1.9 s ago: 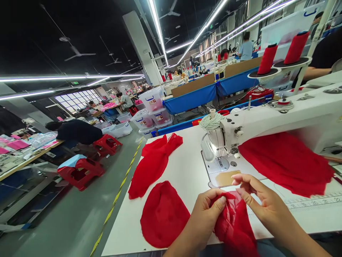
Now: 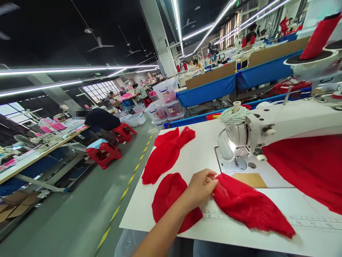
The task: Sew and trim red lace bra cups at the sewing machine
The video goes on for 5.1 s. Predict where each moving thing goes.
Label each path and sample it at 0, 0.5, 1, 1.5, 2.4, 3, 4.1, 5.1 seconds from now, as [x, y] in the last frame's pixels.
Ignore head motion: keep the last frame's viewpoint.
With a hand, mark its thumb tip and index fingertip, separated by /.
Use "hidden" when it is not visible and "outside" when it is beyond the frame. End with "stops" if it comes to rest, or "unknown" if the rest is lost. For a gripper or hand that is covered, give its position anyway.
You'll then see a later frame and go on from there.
red mesh bra cup: [249, 205] [232, 198] [170, 205] [159, 202] stops
red lace bra cup: [186, 136] [186, 136] [158, 136] [188, 191] [231, 202] [231, 195] [247, 208] [263, 247]
metal scissors: hidden hidden hidden [228, 195] [293, 202] [270, 214] [291, 192] [291, 192]
left hand: [215, 179]/[218, 177] [188, 133]/[185, 132] [154, 126]/[153, 129] [192, 177]/[195, 173] [219, 192]/[219, 186] [218, 181]/[222, 175] [231, 214]/[235, 190] [244, 232]/[235, 239]

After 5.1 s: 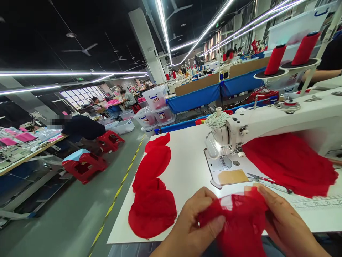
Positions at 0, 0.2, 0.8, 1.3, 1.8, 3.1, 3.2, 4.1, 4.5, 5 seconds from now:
red lace bra cup: [239, 221] [229, 219] [236, 226] [242, 232] outside outside outside outside outside [231, 249]
left hand: [227, 216]/[222, 226] [218, 199]/[223, 198] unknown
right hand: [259, 187]/[245, 195] [256, 203]/[227, 200] unknown

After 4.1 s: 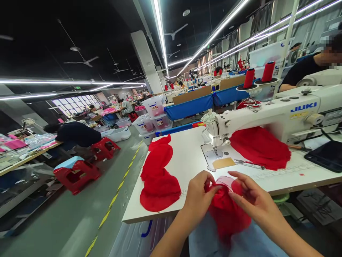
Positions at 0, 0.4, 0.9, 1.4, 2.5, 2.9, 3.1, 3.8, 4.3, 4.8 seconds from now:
red lace bra cup: [227, 208] [221, 204] [219, 192] [224, 184] [229, 173] [225, 166] [225, 169] [227, 169] [227, 166] [226, 164]
gray sewing machine lamp: [206, 137] [206, 137] [206, 137] [206, 137] [206, 137] [206, 137] [206, 137] [210, 140] [210, 144] [210, 144]
left hand: [219, 184]/[214, 186] [215, 182]/[219, 180] [222, 175]/[218, 178] [214, 173]/[215, 175] [215, 155]/[215, 156] [206, 150]/[208, 147] [202, 146]/[201, 132] [212, 149]/[216, 144] [228, 165]/[218, 152] [224, 165]/[216, 154]
right hand: [231, 188]/[230, 179] [228, 181]/[234, 189] [223, 173]/[223, 176] [232, 180]/[225, 178] [225, 157]/[218, 159] [227, 157]/[217, 157] [227, 158]/[217, 159] [226, 158]/[217, 158] [228, 157]/[218, 156] [228, 154]/[219, 156]

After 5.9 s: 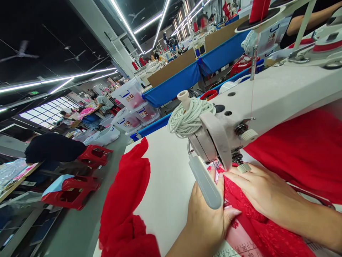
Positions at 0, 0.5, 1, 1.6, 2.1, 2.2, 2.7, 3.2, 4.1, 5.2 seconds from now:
red lace bra cup: [253, 221] [248, 216] [249, 218] [251, 219] [251, 218] [251, 217] [251, 216] [252, 218] [257, 217] [251, 212]
left hand: [243, 218]/[222, 175] [238, 214]/[220, 175] [237, 213]/[222, 175] [238, 214]/[222, 175] [251, 231]/[228, 181] [254, 235]/[233, 190] [254, 247]/[228, 188] [252, 247]/[229, 186] [255, 238]/[230, 185] [254, 238]/[225, 183]
right hand: [246, 179]/[226, 178] [246, 184]/[228, 180] [250, 183]/[230, 181] [245, 181]/[226, 178] [242, 180]/[225, 178] [247, 182]/[225, 180] [242, 193]/[228, 187] [242, 192]/[229, 186] [237, 183]/[229, 185] [247, 183]/[231, 185]

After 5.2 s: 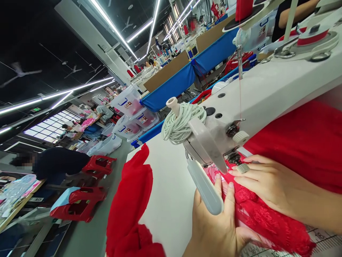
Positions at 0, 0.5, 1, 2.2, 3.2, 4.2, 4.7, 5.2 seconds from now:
red lace bra cup: [256, 213] [254, 207] [255, 208] [249, 203] [243, 190] [237, 187] [235, 181] [232, 177]
left hand: [262, 240]/[228, 184] [255, 230]/[226, 180] [247, 217]/[231, 184] [264, 244]/[227, 181] [230, 204]/[237, 208] [220, 195]/[222, 189] [243, 200]/[234, 203] unknown

